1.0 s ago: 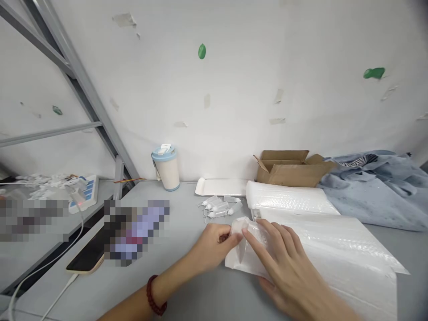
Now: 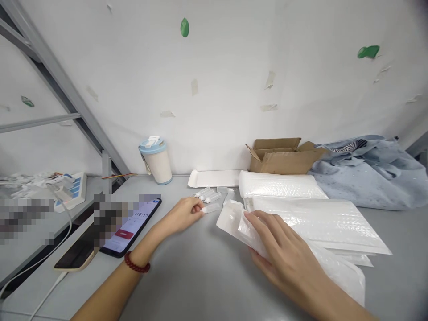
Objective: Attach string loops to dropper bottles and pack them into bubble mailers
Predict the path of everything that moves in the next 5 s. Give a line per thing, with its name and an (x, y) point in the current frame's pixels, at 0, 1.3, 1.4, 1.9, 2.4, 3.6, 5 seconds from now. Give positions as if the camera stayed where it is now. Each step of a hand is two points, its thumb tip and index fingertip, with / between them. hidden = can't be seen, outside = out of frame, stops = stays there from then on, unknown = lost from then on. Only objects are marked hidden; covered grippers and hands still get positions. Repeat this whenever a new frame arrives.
white bubble mailer: (294, 251) (287, 264) (284, 262) (287, 256) (287, 255) (285, 255) (270, 278)
small clear dropper bottle: (212, 198) (212, 198) (212, 198) (217, 201) (220, 218) hidden hidden
left hand: (205, 212)/(205, 214) (227, 218)/(232, 205) (231, 226)/(236, 216) (204, 199)/(206, 200) (209, 213)/(212, 214) (205, 205)/(207, 205) (232, 225)/(229, 249)
right hand: (259, 242)/(244, 216) (257, 257)/(234, 238) (255, 258)/(233, 237) (255, 250)/(239, 225) (255, 249)/(241, 225) (255, 252)/(241, 226) (243, 249)/(245, 220)

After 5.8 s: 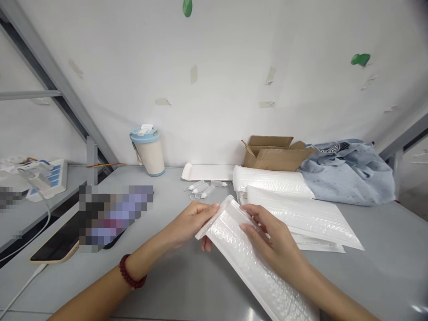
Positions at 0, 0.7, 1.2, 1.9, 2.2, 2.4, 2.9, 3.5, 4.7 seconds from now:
white bubble mailer: (257, 263) (263, 269) (339, 242) (285, 186) stops
white bubble mailer: (209, 172) (209, 172) (209, 172) (209, 172) (212, 172) (211, 171) (188, 155) (262, 202) (277, 232)
left hand: (221, 204)/(217, 235) (225, 210)/(224, 237) (229, 203)/(224, 219) (218, 176)/(216, 176) (212, 177)/(212, 172) (210, 174)/(210, 170) (174, 165)/(176, 168) (206, 191)/(206, 182) (204, 195)/(206, 199)
right hand: (247, 223)/(241, 211) (244, 225)/(230, 218) (246, 225)/(231, 236) (257, 211)/(252, 216) (254, 209)/(251, 213) (253, 207)/(250, 213) (260, 207)/(254, 201) (266, 214)/(257, 220) (256, 226)/(242, 210)

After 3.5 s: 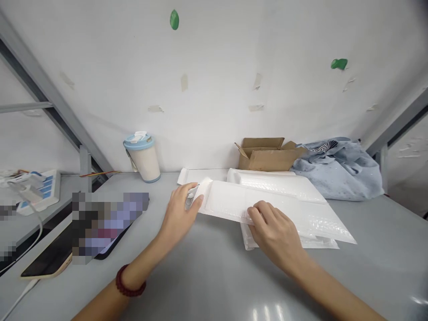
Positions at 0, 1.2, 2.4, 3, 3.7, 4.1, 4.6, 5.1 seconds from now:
white bubble mailer: (257, 203) (273, 232) (273, 232) (274, 232) (274, 235) (274, 238) (264, 236) (270, 214)
small clear dropper bottle: hidden (204, 195) (210, 210) hidden hidden hidden hidden hidden
small clear dropper bottle: (197, 192) (197, 192) (197, 192) (195, 192) (208, 209) hidden hidden hidden
left hand: (201, 195)/(201, 186) (200, 199)/(202, 202) (205, 208)/(205, 209) (190, 198)/(191, 197) (199, 205)/(199, 212) (216, 223)/(228, 231) (219, 219)/(218, 230) (231, 233)/(222, 258)
right hand: (260, 215)/(252, 221) (251, 227)/(236, 212) (251, 229)/(236, 211) (251, 225)/(238, 208) (246, 228)/(236, 208) (246, 236)/(233, 213) (244, 230)/(234, 212) (250, 224)/(235, 210)

